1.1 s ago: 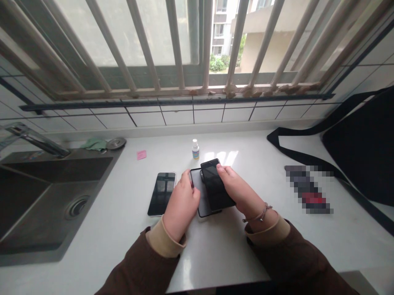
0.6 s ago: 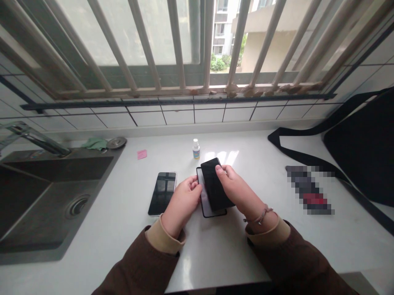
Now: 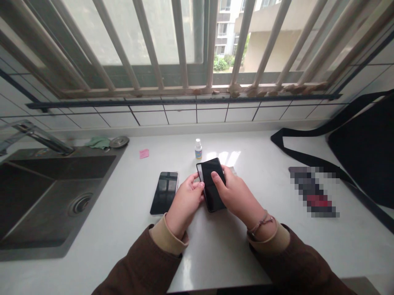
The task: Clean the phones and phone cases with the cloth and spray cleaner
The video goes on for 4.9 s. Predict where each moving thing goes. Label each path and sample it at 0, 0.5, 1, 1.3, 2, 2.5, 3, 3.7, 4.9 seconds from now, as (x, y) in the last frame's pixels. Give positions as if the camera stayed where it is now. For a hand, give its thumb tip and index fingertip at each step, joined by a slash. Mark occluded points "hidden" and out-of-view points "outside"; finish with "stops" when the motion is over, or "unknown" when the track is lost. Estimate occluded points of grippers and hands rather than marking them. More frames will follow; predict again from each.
black smartphone: (215, 184) (214, 189) (218, 192) (221, 196) (216, 204) (196, 172) (194, 170) (212, 195) (215, 196)
black phone case with grey lining: (205, 185) (213, 191) hidden hidden hidden hidden hidden hidden hidden
silver-edged smartphone: (164, 193) (164, 193) (164, 193) (164, 193) (164, 193) (164, 193) (164, 193) (164, 193) (195, 191)
left hand: (206, 182)/(206, 173) (208, 183)/(211, 172) (212, 183)/(215, 173) (216, 186)/(220, 176) (213, 180)/(218, 185) (181, 166)/(184, 165) (178, 165)/(181, 164) (204, 175)/(205, 180) (203, 182)/(195, 176)
right hand: (213, 173)/(215, 168) (213, 175)/(217, 174) (232, 158)/(225, 177) (231, 158)/(226, 179) (220, 163)/(221, 182) (219, 165)/(216, 190) (202, 188)/(207, 177) (214, 172)/(210, 182) (216, 174)/(217, 172)

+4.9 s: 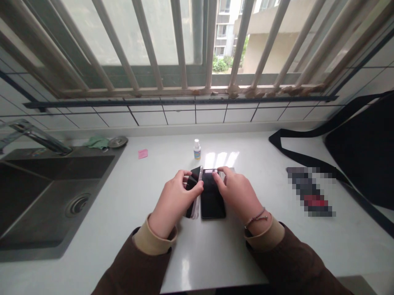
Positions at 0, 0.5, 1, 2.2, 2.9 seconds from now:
silver-edged smartphone: (193, 191) (201, 191) (204, 201) (205, 171) (206, 174)
clear phone case: (198, 195) (211, 198) (222, 200) (206, 173) (207, 176)
left hand: (201, 182)/(194, 176) (210, 183)/(204, 174) (196, 169)/(205, 177) (185, 164)/(191, 169) (192, 170)/(194, 173)
right hand: (214, 175)/(216, 173) (211, 169)/(212, 184) (210, 171)/(207, 186) (228, 159)/(217, 167) (231, 159)/(218, 170)

